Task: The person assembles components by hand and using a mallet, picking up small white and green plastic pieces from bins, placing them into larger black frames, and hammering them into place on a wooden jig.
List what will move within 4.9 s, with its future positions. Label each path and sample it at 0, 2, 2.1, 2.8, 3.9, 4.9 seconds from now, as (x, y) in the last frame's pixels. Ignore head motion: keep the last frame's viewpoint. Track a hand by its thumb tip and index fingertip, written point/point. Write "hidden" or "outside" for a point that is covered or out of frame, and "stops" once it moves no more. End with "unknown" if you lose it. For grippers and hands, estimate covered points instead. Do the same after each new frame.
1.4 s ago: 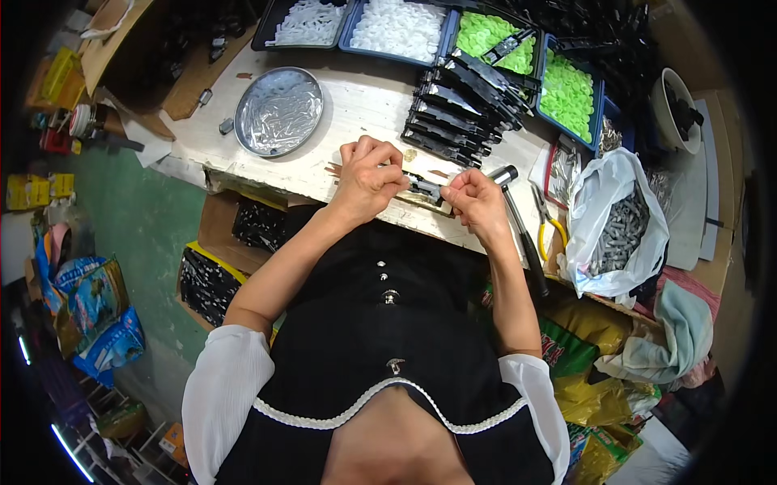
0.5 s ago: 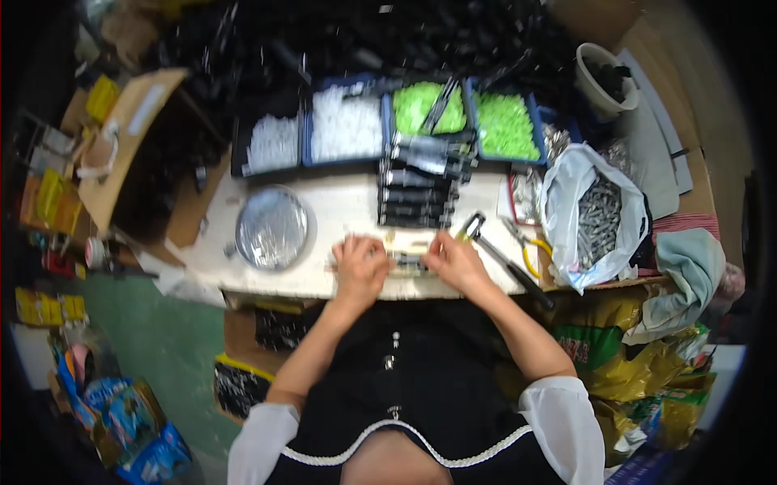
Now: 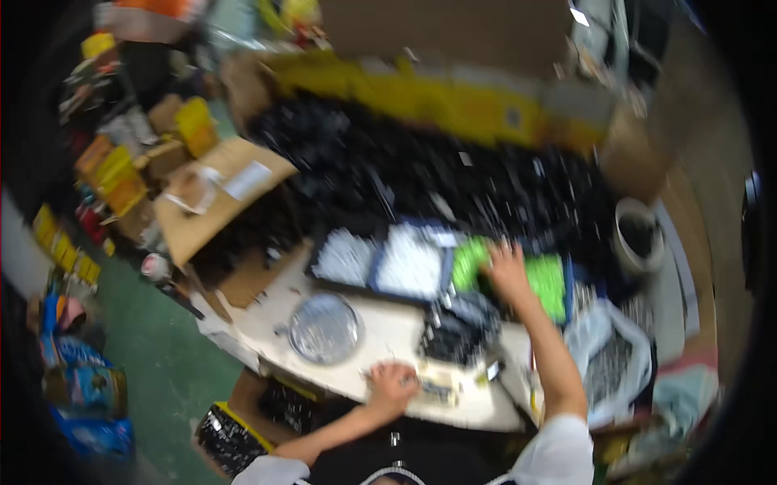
yellow-faced mallet: (509, 395) (509, 395) (509, 395) (509, 395) (508, 385) (464, 400)
black plastic frame cover: (503, 249) (459, 359) (461, 362) (416, 378) (426, 377) (433, 376)
left hand: (412, 388)/(413, 388) (430, 385)/(426, 385) (430, 387)/(427, 388) (397, 385)/(397, 366) (395, 378)/(418, 373) (397, 378)/(423, 372)
right hand: (490, 271)/(482, 265) (462, 370)/(459, 353) (463, 373)/(460, 356) (428, 389)/(423, 372) (505, 381)/(508, 369) (460, 392)/(468, 389)

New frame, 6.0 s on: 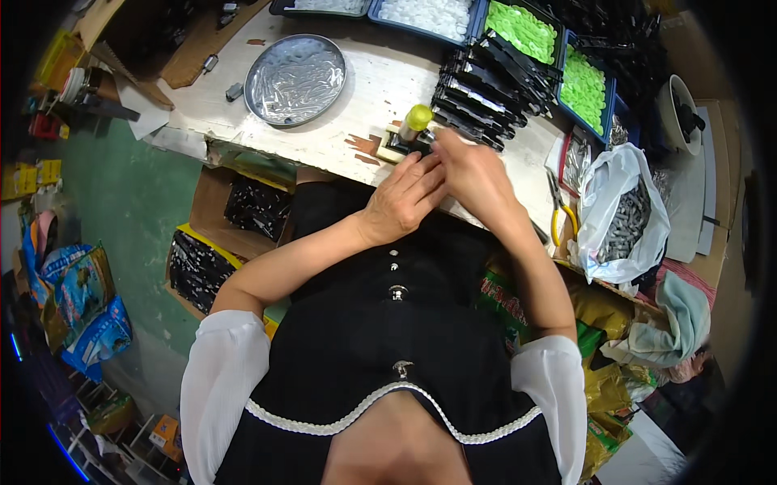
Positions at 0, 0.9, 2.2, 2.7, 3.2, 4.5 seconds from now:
yellow-faced mallet: (459, 158) (533, 207) stops
black plastic frame: (419, 152) (485, 107) (487, 83) (487, 83) hidden hidden
black plastic frame cover: (419, 147) (479, 102) (487, 79) (487, 79) hidden hidden
black plastic frame: hidden hidden outside outside (440, 163) (416, 153)
small gray metal block: (234, 91) (234, 91) (218, 102) (227, 105) (237, 111) (391, 144)
left hand: (429, 196)/(442, 180) (465, 108)/(483, 96) (231, 105)/(223, 87) (232, 108)/(228, 94) (247, 116)/(236, 101) (390, 144)/(390, 136)
right hand: (444, 135)/(442, 128) (520, 190)/(529, 173) outside (553, 15)/(540, 10) (463, 183)/(461, 169) (437, 164)/(437, 146)

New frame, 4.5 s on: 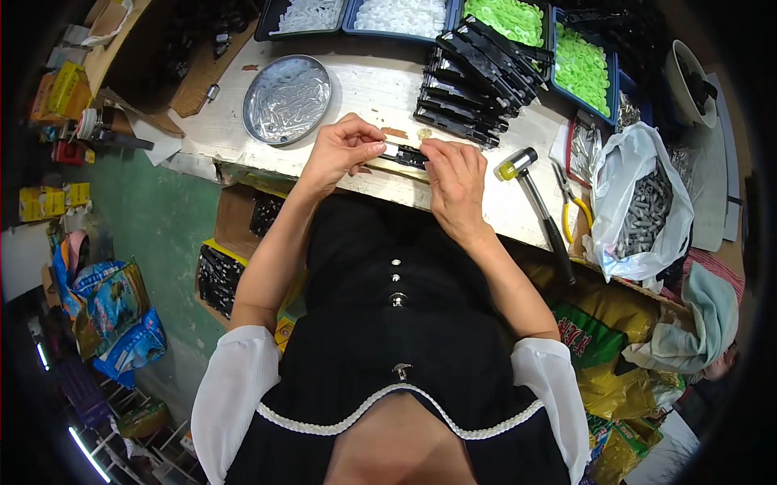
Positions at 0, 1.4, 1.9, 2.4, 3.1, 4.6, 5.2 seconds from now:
black plastic frame: (409, 156) (425, 162) stops
small white plastic piece: hidden outside (402, 103) (392, 146) (398, 150) (409, 155) (412, 153)
left hand: (385, 150)/(385, 141) outside (389, 95)/(405, 90) (396, 152)/(399, 127) (401, 157)/(402, 126) (395, 142)/(399, 130) (404, 153)/(403, 140)
right hand: (433, 165)/(429, 148) (589, 159)/(589, 155) (497, 124)/(499, 116) (413, 137)/(413, 126) (415, 139)/(413, 132) (424, 157)/(424, 152) (465, 164)/(465, 155)

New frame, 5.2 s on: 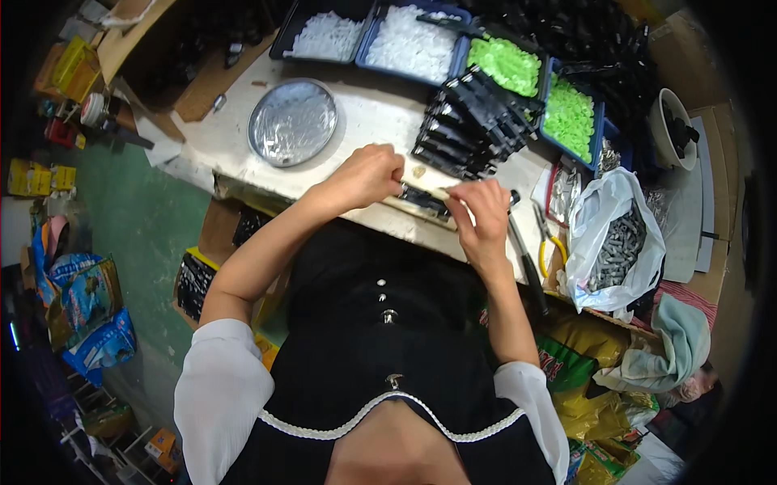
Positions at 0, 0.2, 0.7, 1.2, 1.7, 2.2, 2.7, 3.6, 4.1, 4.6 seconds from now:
black plastic frame cover: (449, 23) (449, 23) (432, 26) (450, 36) stops
small green plastic piece: hidden hidden hidden (449, 185) (431, 187) (424, 195) (419, 196) hidden hidden hidden
left hand: (396, 188)/(395, 176) (421, 86)/(421, 77) (478, 55)/(479, 55) (443, 181)/(446, 175) (420, 201)/(422, 192) (418, 193)/(424, 190) (393, 193)/(399, 178) (453, 177)/(460, 158) (549, 121)/(548, 118) (568, 125)/(571, 121)
right hand: (451, 203)/(453, 195) (480, 217)/(484, 210) (483, 223)/(487, 218) (479, 186)/(475, 179) (445, 180)/(439, 177) (434, 195)/(434, 189) (424, 203)/(426, 201) (523, 207)/(521, 200) (561, 222)/(560, 218) (560, 195)/(562, 191)

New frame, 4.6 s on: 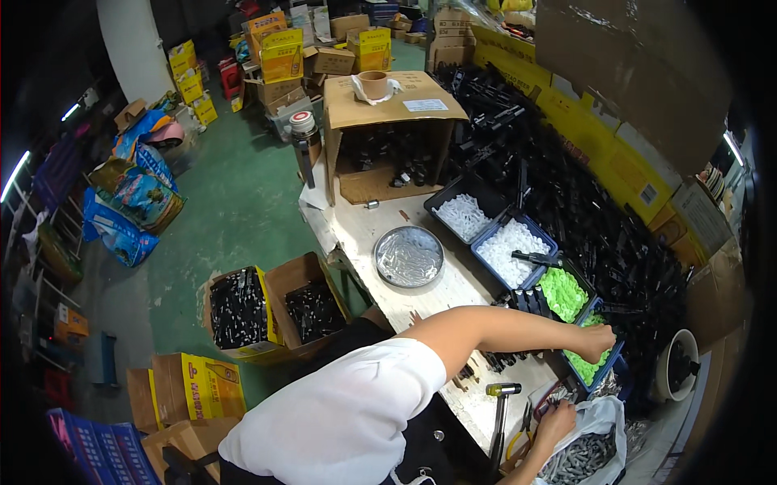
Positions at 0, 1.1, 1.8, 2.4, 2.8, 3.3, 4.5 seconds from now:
small pale green plastic piece: hidden hidden (475, 357) (472, 347) (469, 345) (458, 356) hidden
left hand: (590, 354)/(593, 352) (493, 372)/(499, 368) (469, 354)/(472, 350) (466, 343)/(472, 341) (461, 342)/(467, 337) (446, 343)/(450, 338) (448, 355)/(453, 351)
right hand: (556, 409)/(559, 407) (525, 382)/(525, 382) (494, 354)/(488, 352) (481, 346)/(477, 346) (471, 357)/(477, 353) (462, 364)/(465, 360) (586, 464)/(595, 458)

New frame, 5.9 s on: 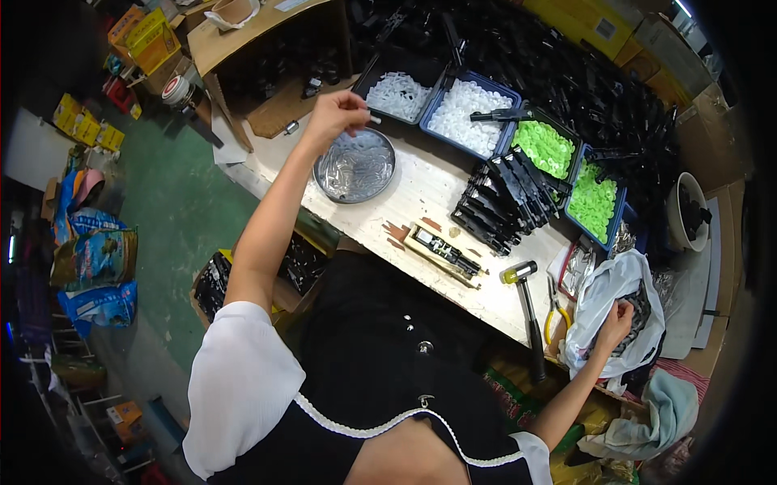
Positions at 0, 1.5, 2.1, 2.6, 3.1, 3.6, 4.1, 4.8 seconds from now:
gray plastic insert: hidden (464, 222) (450, 233) (472, 260) (470, 265) (462, 262) stops
thin white plastic peg: (373, 119) (445, 207) (439, 227) (463, 254) (458, 258) (450, 252) (449, 253) hidden
left hand: (369, 115)/(368, 108) (436, 204)/(440, 199) (434, 217)/(436, 216) (448, 237)/(452, 237) (443, 257)/(448, 243) (444, 259)/(448, 247) (442, 257)/(441, 254) (438, 261)/(438, 258)
right hand: (616, 302)/(619, 305) (461, 233)/(469, 222) (457, 243)/(460, 233) (479, 269)/(482, 262) (480, 271)/(480, 271) (472, 269)/(476, 269) (473, 269)/(486, 275) (569, 191)/(572, 180)

